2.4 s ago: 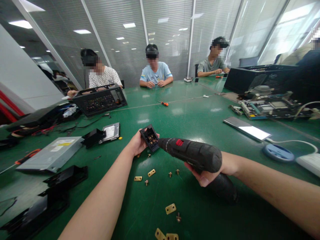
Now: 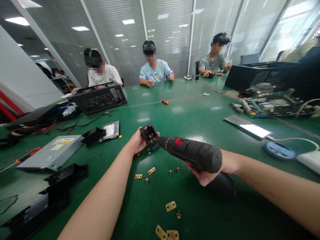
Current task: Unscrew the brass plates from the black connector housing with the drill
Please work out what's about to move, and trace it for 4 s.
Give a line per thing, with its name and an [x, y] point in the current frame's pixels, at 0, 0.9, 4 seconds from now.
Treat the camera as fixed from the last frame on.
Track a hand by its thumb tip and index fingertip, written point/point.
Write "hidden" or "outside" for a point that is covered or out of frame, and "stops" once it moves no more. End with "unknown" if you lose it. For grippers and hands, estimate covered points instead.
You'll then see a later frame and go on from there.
right hand: [204, 194]/[177, 163] [204, 196]/[174, 162] [200, 200]/[190, 177]

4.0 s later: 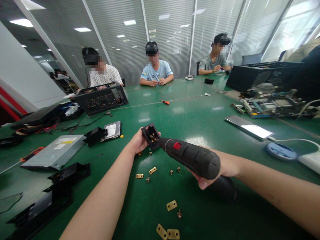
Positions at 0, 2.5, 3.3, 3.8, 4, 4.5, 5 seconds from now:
black cordless drill: [195, 159] hidden [195, 158] [197, 156] [201, 149] [201, 142] [200, 141]

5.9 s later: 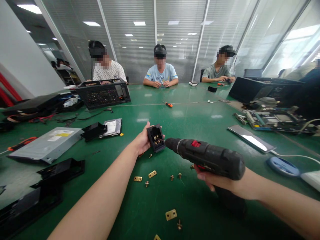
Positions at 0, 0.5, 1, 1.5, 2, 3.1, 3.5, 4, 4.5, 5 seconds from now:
black cordless drill: [213, 159] [211, 157] [210, 160] [211, 162] [212, 163] [210, 165] stops
left hand: [149, 121]/[161, 130] [148, 131]/[160, 132] [152, 129]/[159, 131] [148, 126]/[161, 134] [151, 127]/[160, 133] stops
right hand: [196, 176]/[197, 175] [197, 176]/[190, 166] [197, 183]/[186, 161] [204, 194]/[184, 149] [203, 192]/[185, 148] [202, 193]/[185, 148] stops

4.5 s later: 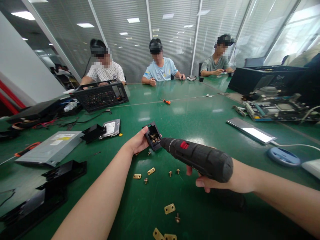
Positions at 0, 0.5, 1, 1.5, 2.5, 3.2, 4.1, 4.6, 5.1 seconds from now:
right hand: [195, 187]/[179, 144] [195, 187]/[179, 144] [195, 190]/[178, 145] [194, 191]/[179, 158] [195, 195]/[176, 151] [196, 195]/[178, 156] [196, 197]/[176, 155] [195, 200]/[175, 154] [196, 201]/[175, 149]

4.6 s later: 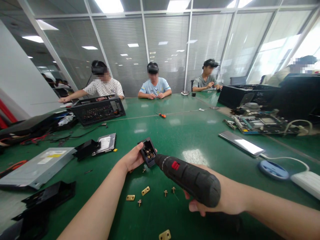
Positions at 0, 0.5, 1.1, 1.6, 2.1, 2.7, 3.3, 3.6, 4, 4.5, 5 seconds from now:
right hand: [191, 224]/[170, 171] [192, 226]/[170, 166] [191, 226]/[170, 169] [189, 221]/[172, 169] [192, 226]/[173, 176] [193, 226]/[173, 176] [191, 224]/[172, 177] [193, 224]/[174, 175] [194, 227]/[173, 178] [196, 226]/[174, 170] [198, 229]/[175, 179]

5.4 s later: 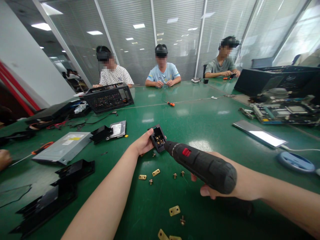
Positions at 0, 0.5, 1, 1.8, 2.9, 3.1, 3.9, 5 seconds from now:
right hand: [207, 206]/[184, 163] [206, 204]/[187, 165] [207, 204]/[189, 168] [205, 203]/[190, 169] [206, 204]/[186, 166] [206, 204]/[188, 167] stops

